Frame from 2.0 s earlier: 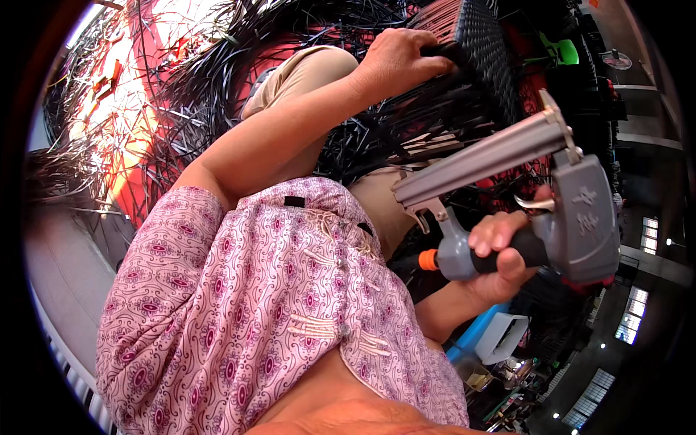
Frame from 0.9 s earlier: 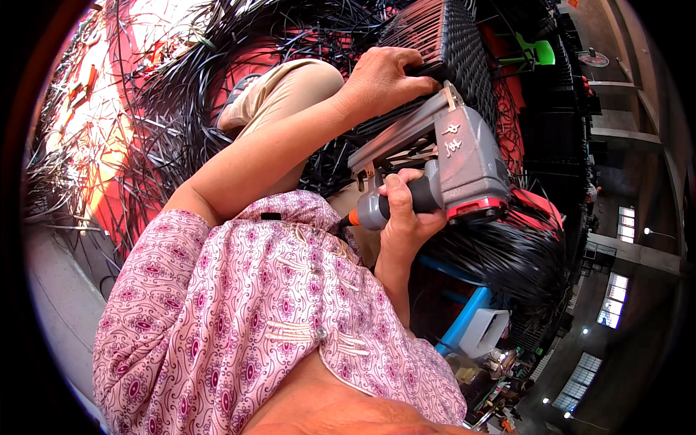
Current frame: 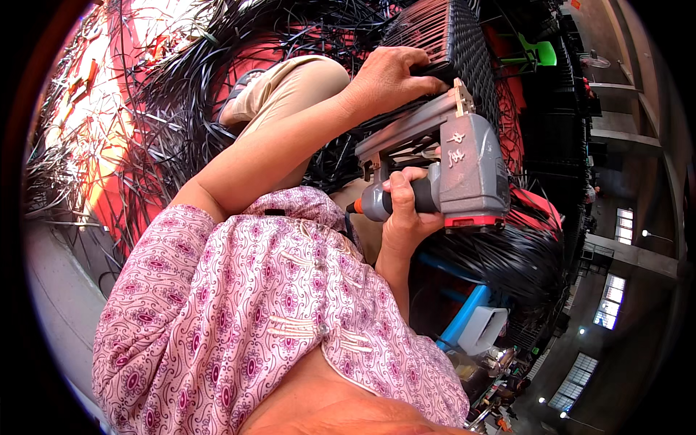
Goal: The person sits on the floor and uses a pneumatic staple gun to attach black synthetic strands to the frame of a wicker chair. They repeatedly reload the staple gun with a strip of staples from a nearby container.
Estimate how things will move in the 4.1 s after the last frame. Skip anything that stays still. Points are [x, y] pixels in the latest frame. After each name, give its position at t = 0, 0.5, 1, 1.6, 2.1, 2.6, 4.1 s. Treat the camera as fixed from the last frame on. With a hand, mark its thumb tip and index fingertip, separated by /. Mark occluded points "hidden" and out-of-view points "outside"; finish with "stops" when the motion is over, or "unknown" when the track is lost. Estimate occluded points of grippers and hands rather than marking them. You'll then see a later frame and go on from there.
gray pneumatic staple gun: [444, 161] [439, 154] [463, 177] [469, 206] [447, 192] [444, 175] [443, 171]
left hand: [439, 86]/[426, 68] [431, 83]/[422, 67] [432, 84]/[421, 69] [450, 78]/[423, 40] [438, 77]/[427, 39] [434, 85]/[429, 47] [440, 97]/[432, 56]
right hand: [395, 176]/[425, 156] [393, 164]/[417, 157] [423, 186]/[457, 163] [439, 210]/[474, 188] [395, 207]/[423, 190] [384, 189]/[402, 186] [389, 184]/[408, 179]

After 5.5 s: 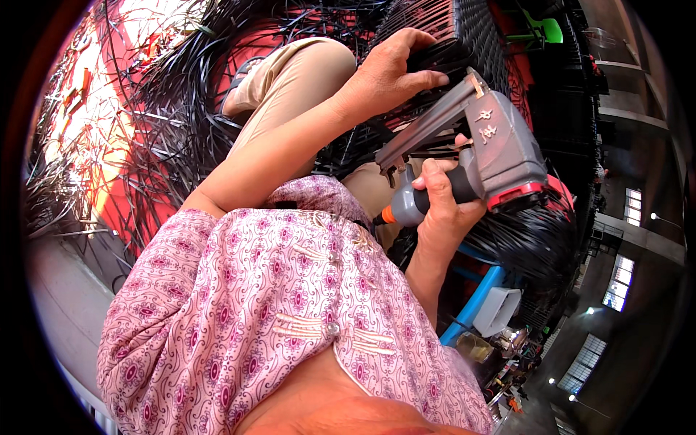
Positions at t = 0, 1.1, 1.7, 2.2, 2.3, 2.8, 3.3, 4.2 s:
gray pneumatic staple gun: [470, 150] [465, 152] [464, 153] [464, 151] [465, 150] [501, 193] [501, 201] [493, 201]
left hand: [439, 81]/[430, 44] [436, 79]/[427, 53] [436, 76]/[427, 53] [439, 77]/[428, 55] [439, 77]/[427, 56] [431, 70]/[421, 51] [453, 55]/[421, 41] [431, 49]/[413, 32]
right hand: [429, 163]/[460, 139] [418, 172]/[455, 146] [417, 170]/[453, 145] [414, 162]/[451, 144] [416, 164]/[452, 145] [478, 197]/[505, 177] [487, 205]/[508, 186] [479, 205]/[501, 186]

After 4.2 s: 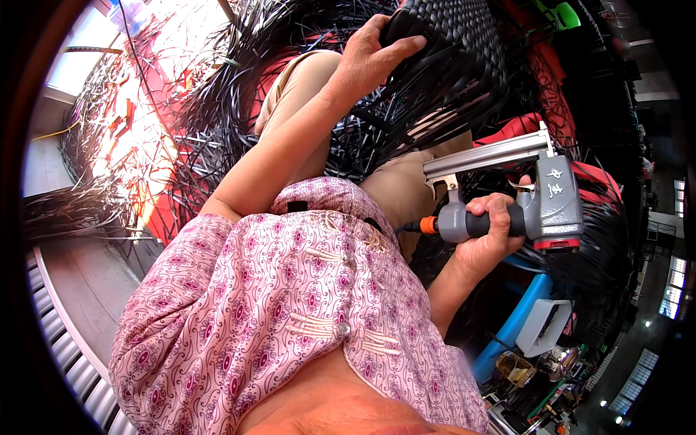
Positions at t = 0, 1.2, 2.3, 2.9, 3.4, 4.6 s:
gray pneumatic staple gun: [517, 192] [526, 193] [534, 199] [495, 176] [490, 161] [488, 158]
left hand: [421, 42]/[406, 32] [421, 33]/[400, 28] [423, 38]/[404, 32] [424, 41]/[405, 33] [432, 47]/[411, 38] [438, 53]/[418, 40]
right hand: [499, 197]/[525, 176] [502, 196]/[530, 179] [507, 201]/[533, 185] [430, 190]/[444, 190] [430, 174]/[448, 172] [428, 169]/[450, 166]

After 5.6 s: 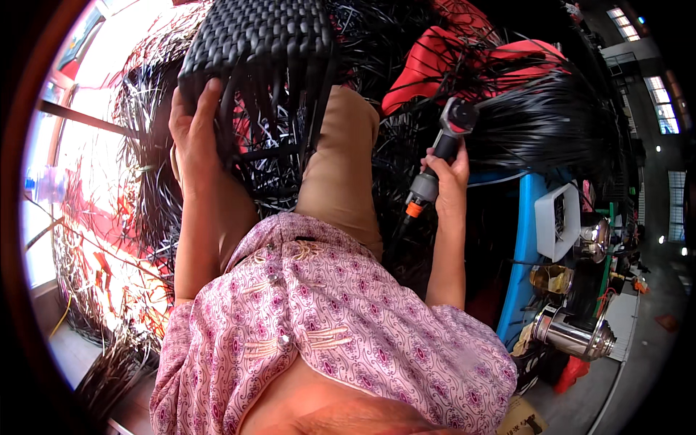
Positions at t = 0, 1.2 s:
gray pneumatic staple gun: [446, 147] [473, 75]
left hand: [214, 85]/[210, 77] [170, 111]/[169, 94]
right hand: [430, 156]/[452, 137] [516, 131]/[523, 126]

